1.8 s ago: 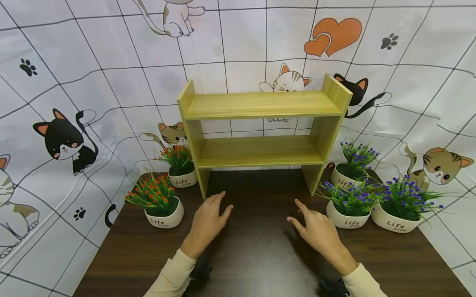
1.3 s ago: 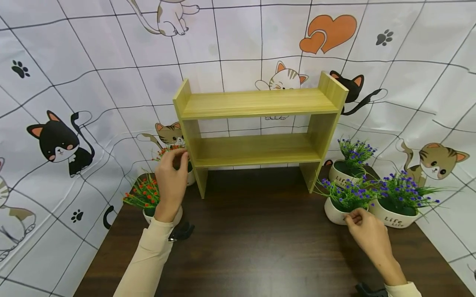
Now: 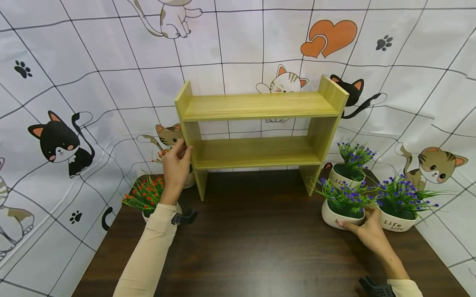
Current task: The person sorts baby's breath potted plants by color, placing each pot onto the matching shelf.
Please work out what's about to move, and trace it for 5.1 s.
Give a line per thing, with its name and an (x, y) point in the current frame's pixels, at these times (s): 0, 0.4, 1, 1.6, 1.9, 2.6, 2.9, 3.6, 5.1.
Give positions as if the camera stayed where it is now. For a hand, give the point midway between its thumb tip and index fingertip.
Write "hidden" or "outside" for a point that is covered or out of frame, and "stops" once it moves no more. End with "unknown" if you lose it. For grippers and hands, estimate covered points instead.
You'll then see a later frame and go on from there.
white pot with purple flowers: (344, 208) (342, 208) (328, 196) (312, 182) (297, 175) (259, 160) (243, 156) (223, 150) (216, 144)
right hand: (349, 209) (346, 209) (335, 198) (320, 184) (305, 176) (265, 162) (250, 157) (229, 149) (221, 141)

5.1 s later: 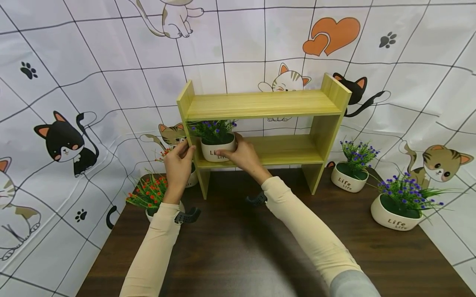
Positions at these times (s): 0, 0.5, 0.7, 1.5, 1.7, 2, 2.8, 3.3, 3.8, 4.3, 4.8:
right hand: (223, 140) (243, 137) (257, 144) (343, 168) (361, 174) (398, 190) (426, 221) (394, 212) stops

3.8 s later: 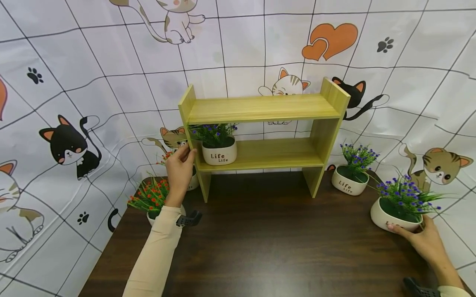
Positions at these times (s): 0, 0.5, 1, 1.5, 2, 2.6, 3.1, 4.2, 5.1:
white pot with purple flowers: (399, 211) (398, 210) (395, 207) (388, 196) (374, 185) (354, 176) (327, 169) (279, 153) (263, 149)
right hand: (392, 214) (391, 215) (392, 214) (384, 205) (374, 194) (354, 188) (330, 181) (282, 158) (266, 151)

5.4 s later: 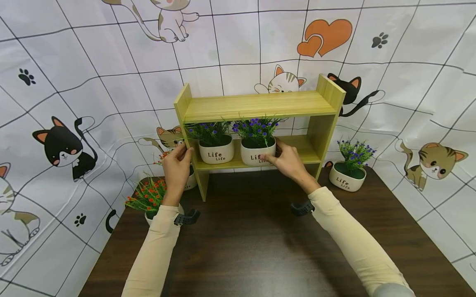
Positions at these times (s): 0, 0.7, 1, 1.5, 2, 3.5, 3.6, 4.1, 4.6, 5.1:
right hand: (262, 145) (258, 141) (259, 141) (269, 135) (304, 139) (367, 171) (365, 172) (350, 174) stops

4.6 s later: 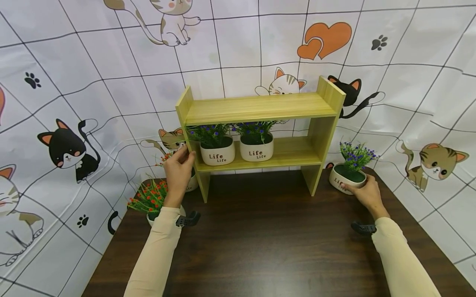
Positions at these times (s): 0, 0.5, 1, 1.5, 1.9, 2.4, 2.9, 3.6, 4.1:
white pot with purple flowers: (350, 174) (350, 174) (351, 170) (356, 168) (359, 164) (357, 162) (353, 162) (335, 160) (318, 157)
right hand: (348, 178) (348, 177) (352, 174) (358, 171) (361, 168) (360, 167) (359, 167) (339, 166) (324, 161)

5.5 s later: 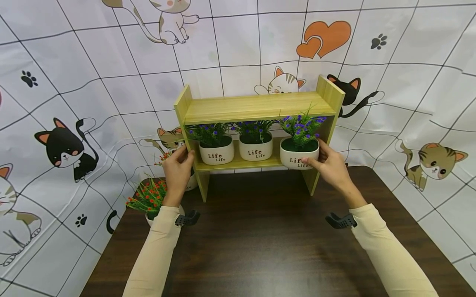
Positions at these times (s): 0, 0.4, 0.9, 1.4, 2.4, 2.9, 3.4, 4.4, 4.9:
left hand: (189, 146) (189, 147) (190, 146) (189, 147) (190, 147) (189, 147) (189, 147) (134, 181) (127, 207)
right hand: (306, 146) (305, 144) (306, 140) (306, 142) (325, 143) (316, 149) stops

